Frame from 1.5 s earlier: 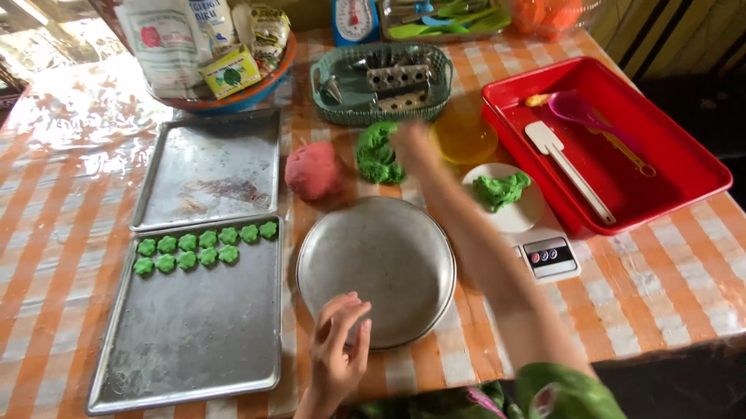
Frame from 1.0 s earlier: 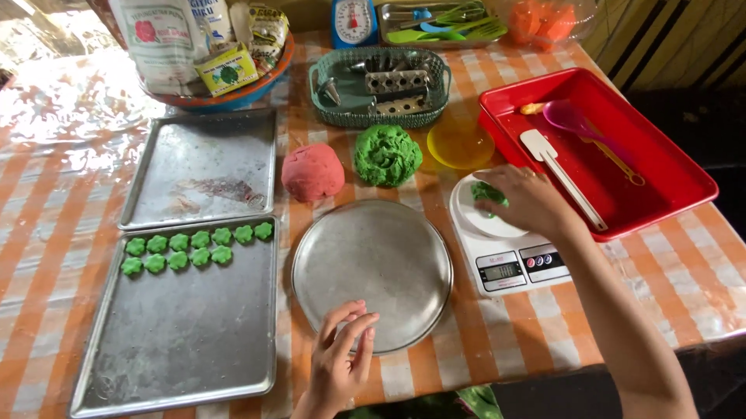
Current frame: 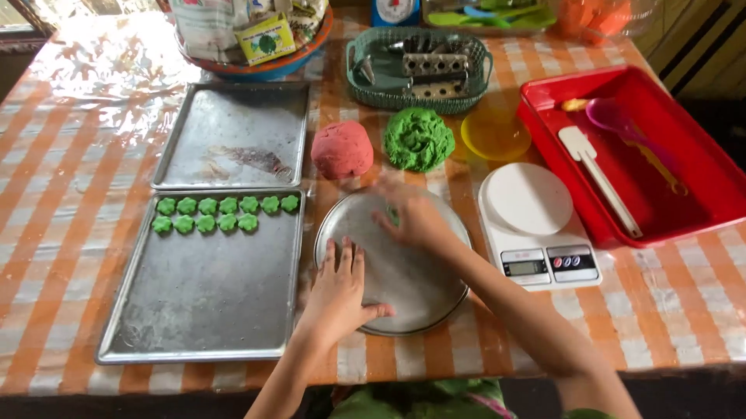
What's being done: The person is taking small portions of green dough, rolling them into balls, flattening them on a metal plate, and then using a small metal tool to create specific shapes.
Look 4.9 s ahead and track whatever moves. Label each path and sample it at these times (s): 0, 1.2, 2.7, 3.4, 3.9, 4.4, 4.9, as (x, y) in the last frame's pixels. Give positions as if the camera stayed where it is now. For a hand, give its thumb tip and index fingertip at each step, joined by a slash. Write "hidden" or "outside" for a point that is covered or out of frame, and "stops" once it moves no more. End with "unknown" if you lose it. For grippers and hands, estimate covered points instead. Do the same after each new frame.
small portion of green dough: (394, 216) (409, 235) (412, 268) (419, 238) (403, 233) (401, 247) (408, 257)
left hand: (398, 316)/(358, 253) (401, 316)/(366, 251) (398, 315)/(364, 249) (420, 275)/(384, 218) (418, 221)/(419, 224) (367, 195)/(415, 190) (423, 227)/(433, 212)
right hand: (375, 214)/(375, 187) (400, 209)/(380, 199) (397, 241)/(387, 246) (428, 180)/(413, 208) (433, 204)/(411, 162) (389, 254)/(385, 238) (415, 216)/(424, 179)

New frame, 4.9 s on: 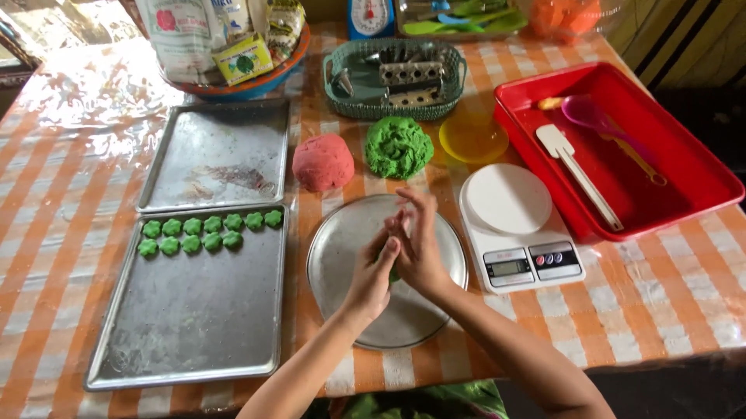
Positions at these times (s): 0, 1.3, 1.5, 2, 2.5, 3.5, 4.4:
small portion of green dough: (394, 268) (371, 269) (391, 254) (414, 277) (400, 262) (394, 261) (375, 238)
left hand: (402, 238)/(413, 222) (330, 217)/(357, 208) (375, 237)/(386, 225) (389, 249)/(408, 257) (374, 244)/(391, 236) (388, 235)/(410, 228) (346, 216)/(372, 208)
right hand: (394, 227)/(400, 191) (375, 234)/(359, 240) (405, 216)/(386, 233) (424, 197)/(386, 212) (437, 196)/(401, 217) (377, 273)/(396, 172) (393, 226)/(393, 226)

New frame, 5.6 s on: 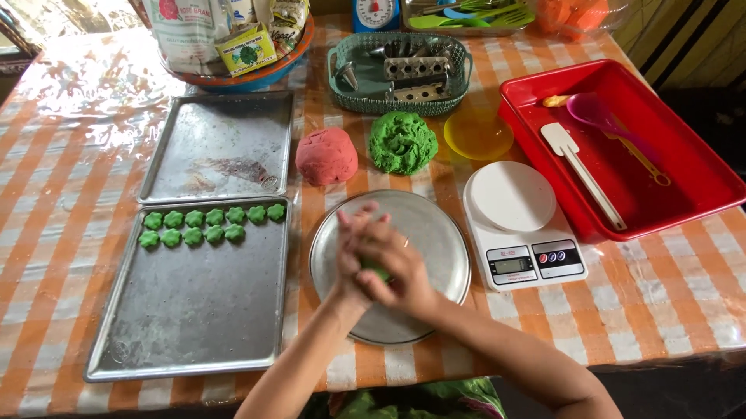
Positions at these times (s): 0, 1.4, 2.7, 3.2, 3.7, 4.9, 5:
small portion of green dough: (374, 268) (385, 249) hidden hidden hidden hidden (410, 248)
left hand: (336, 204)/(374, 207) (311, 207)/(352, 175) (387, 324)/(347, 253) stops
right hand: (358, 274)/(351, 241) (389, 223)/(366, 234) (373, 278)/(376, 225) (342, 277)/(344, 227) (342, 277)/(332, 225) (374, 274)/(369, 230) (408, 236)/(400, 200)

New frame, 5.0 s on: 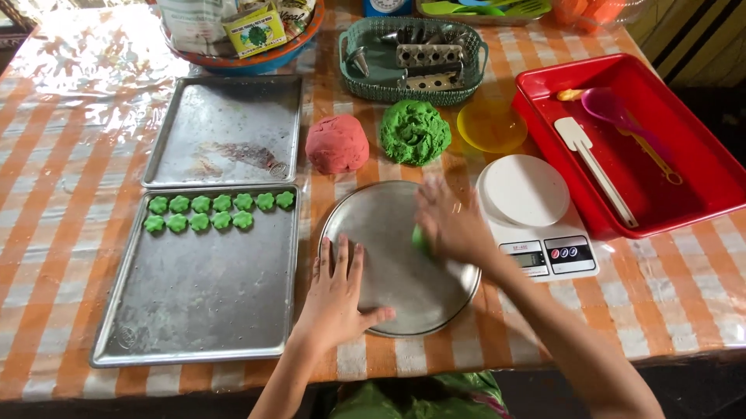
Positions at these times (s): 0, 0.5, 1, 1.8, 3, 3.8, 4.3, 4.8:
small portion of green dough: (421, 239) (414, 246) hidden hidden (398, 234) (400, 245) (401, 252) (401, 252)
right hand: (419, 227)/(412, 190) (407, 252)/(402, 213) (373, 278)/(361, 229) (359, 214)/(361, 183) (395, 241)/(384, 209) (350, 247)/(348, 212) (561, 140)/(549, 132) (602, 176)/(587, 168)

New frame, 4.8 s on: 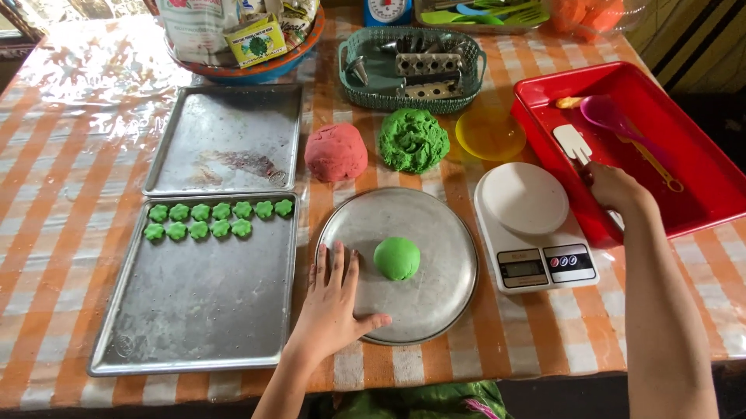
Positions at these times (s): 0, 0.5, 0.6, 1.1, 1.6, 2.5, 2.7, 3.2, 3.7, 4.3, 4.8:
small portion of green dough: (396, 258) (396, 258) (396, 258) (396, 258) (396, 258) (391, 246) (392, 245) (392, 243) (393, 250) (391, 240) (390, 244)
thin metal rolling pin: hidden (465, 171) (425, 229) (398, 244) (398, 267) (394, 235) (393, 224) (394, 230) (396, 261) (394, 251) (391, 233)
round metal plate: (396, 265) (396, 265) (396, 265) (396, 265) (396, 265) (395, 253) (394, 251) (394, 250) (394, 255) (392, 244) (393, 248)
left hand: (390, 319)/(354, 256) (383, 300)/(359, 247) (370, 281)/(349, 234) (360, 255)/(360, 239) (355, 285)/(359, 275) (379, 229)/(361, 218) (373, 203)/(360, 209) (366, 221)/(360, 206) (385, 298)/(366, 247) (385, 290)/(361, 240) (378, 231)/(360, 213)
right hand: (598, 184)/(584, 176) (513, 212)/(505, 185) (468, 237)/(463, 224) (428, 258)/(431, 235) (436, 289)/(427, 251) (407, 221)/(415, 214) (408, 205)/(417, 208) (415, 221)/(421, 210) (428, 274)/(423, 241) (416, 260)/(419, 228) (410, 214)/(417, 212)

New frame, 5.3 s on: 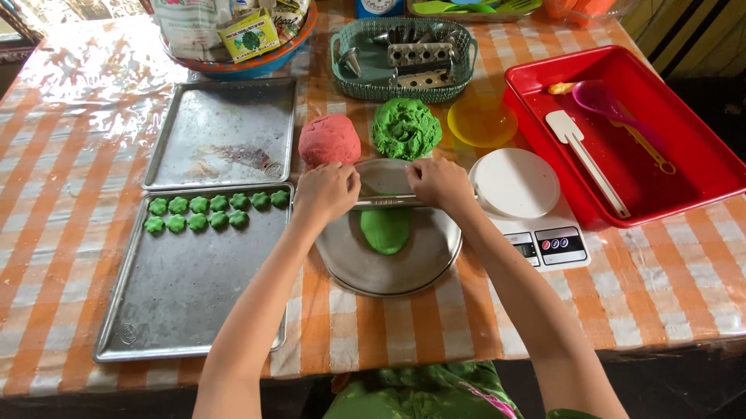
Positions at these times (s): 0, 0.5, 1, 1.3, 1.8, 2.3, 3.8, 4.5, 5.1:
thin metal rolling pin: (386, 201) (386, 200) (389, 222) (390, 233) (393, 251) (393, 256) (389, 194) (390, 198) (389, 209)
left hand: (356, 177)/(349, 187) (354, 179)/(357, 178) (372, 229)/(357, 198) (378, 297)/(356, 225) (379, 306)/(359, 249) (380, 310)/(359, 255) (361, 169)/(346, 187) (356, 170)/(358, 171) (360, 200)/(358, 192)
right hand: (411, 171)/(420, 183) (410, 170)/(426, 171) (412, 204)/(416, 186) (415, 230)/(418, 206) (413, 289)/(423, 234) (411, 279)/(423, 240) (406, 131)/(414, 131) (409, 140)/(415, 140) (413, 176)/(417, 163)

